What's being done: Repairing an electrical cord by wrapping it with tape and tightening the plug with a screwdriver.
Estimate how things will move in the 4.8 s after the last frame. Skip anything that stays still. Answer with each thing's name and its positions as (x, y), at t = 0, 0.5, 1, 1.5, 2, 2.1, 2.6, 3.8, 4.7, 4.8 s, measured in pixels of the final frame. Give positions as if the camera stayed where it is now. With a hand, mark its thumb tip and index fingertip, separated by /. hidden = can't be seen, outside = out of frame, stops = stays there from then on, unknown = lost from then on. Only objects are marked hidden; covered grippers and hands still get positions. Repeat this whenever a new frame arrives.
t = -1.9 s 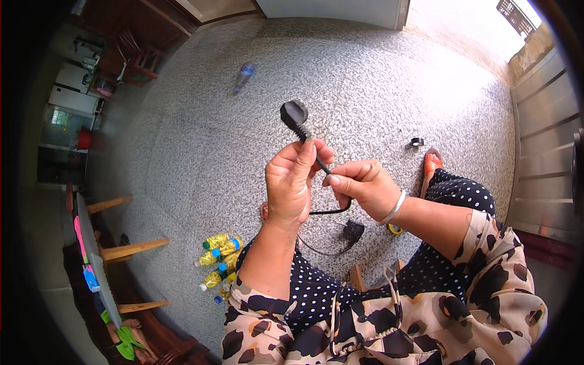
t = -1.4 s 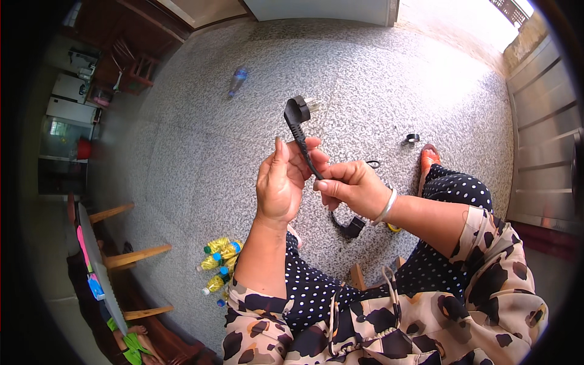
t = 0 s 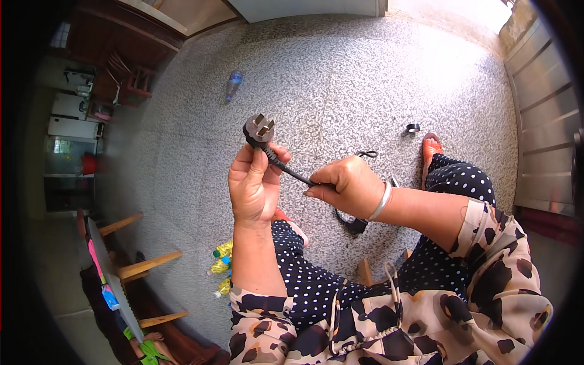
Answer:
black power cord with plug and thermostat probe: (299, 178) (302, 179) (311, 164) (352, 136) (375, 139) (368, 133) (336, 106) (300, 66) (258, 78) (255, 98)
left hand: (258, 152)/(267, 138) (263, 157)/(265, 139) (274, 147)/(303, 139) (322, 173)/(327, 177) (300, 192)/(304, 195) (287, 196)/(288, 194) (247, 162)/(244, 165) (232, 162)/(251, 157) (247, 140)/(255, 127) (242, 141)/(244, 127)
right hand: (311, 194)/(317, 187) (314, 196)/(318, 188) (318, 157)/(308, 162) (431, 33)/(421, 27) (490, 36)/(485, 28) (496, 36)/(492, 29) (510, 51)/(505, 46) (345, 149)/(340, 158) (308, 168)/(309, 171) (309, 174)/(310, 176)

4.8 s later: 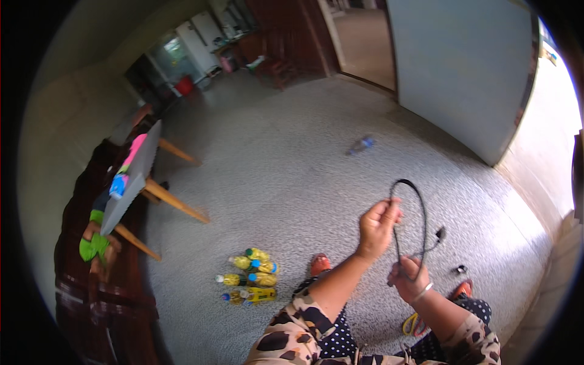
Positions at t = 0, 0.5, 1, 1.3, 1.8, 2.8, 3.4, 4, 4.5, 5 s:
black power cord with plug and thermostat probe: (415, 187) (408, 191) (374, 214) (372, 216) (442, 189) (420, 240) (395, 240) (403, 229) (403, 231) (403, 240)
left hand: (397, 208)/(401, 200) (406, 225)/(411, 219) (397, 220)/(404, 217) (398, 221)/(406, 217) (415, 239)/(419, 243) (412, 218)/(427, 223) (398, 221)/(402, 223) (381, 229)/(398, 204) (387, 226)/(400, 208) (405, 220)/(413, 214)
right hand: (403, 256)/(402, 258) (409, 248)/(406, 250) (407, 251)/(407, 252) (408, 250)/(408, 251) (413, 249)/(407, 250) (408, 248)/(410, 247) (431, 244)/(428, 235) (445, 247)/(445, 244) (425, 256)/(432, 248) (403, 268)/(421, 254)

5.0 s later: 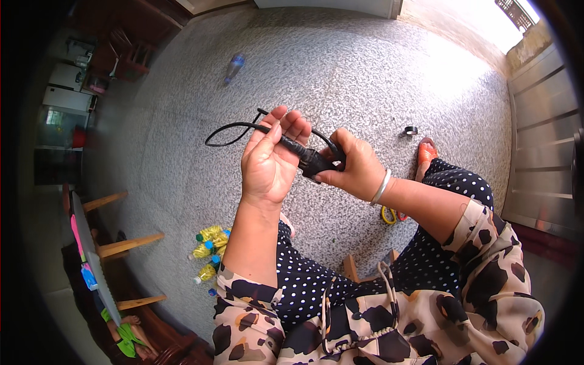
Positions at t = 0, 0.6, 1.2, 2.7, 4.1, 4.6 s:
black power cord with plug and thermostat probe: (292, 146) (315, 105) (317, 102) (317, 106) (311, 156) (324, 167)
left hand: (275, 124)/(282, 109) (287, 153)/(297, 170) (305, 162)/(303, 153) (254, 122)/(271, 133) (267, 133)/(297, 134) (284, 145)/(313, 148)
right hand: (318, 178)/(331, 148) (363, 111)/(354, 103) (360, 117)/(353, 102) (350, 131)/(344, 110) (343, 167)/(325, 170) (343, 174)/(324, 176)

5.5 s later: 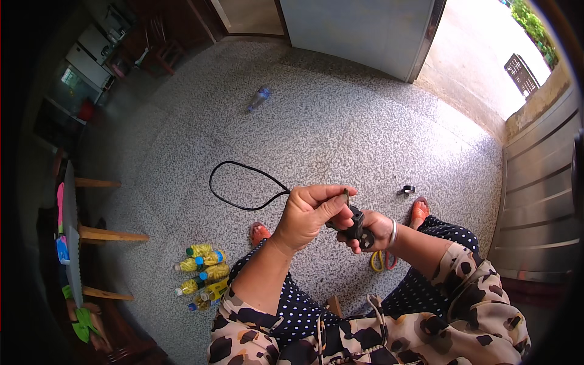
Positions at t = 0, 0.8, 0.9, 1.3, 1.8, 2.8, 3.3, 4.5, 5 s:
black power cord with plug and thermostat probe: (347, 214) (347, 179) (347, 180) (354, 172) (373, 149) (360, 154) (340, 187) (336, 222) (333, 221)
left hand: (341, 194)/(350, 192) (327, 186)/(340, 181) (326, 185)/(340, 183) (324, 187)/(334, 178) (287, 176)/(327, 178) (312, 189)/(321, 182) (323, 189)/(327, 176) (307, 163)/(317, 174) (294, 163)/(304, 166)
right hand: (355, 224)/(338, 222) (358, 194)/(351, 189) (358, 194)/(351, 189) (363, 187)/(358, 177) (380, 169)/(382, 146) (374, 170)/(369, 156) (360, 193)/(350, 189) (349, 220)/(338, 220) (345, 223)/(337, 216)

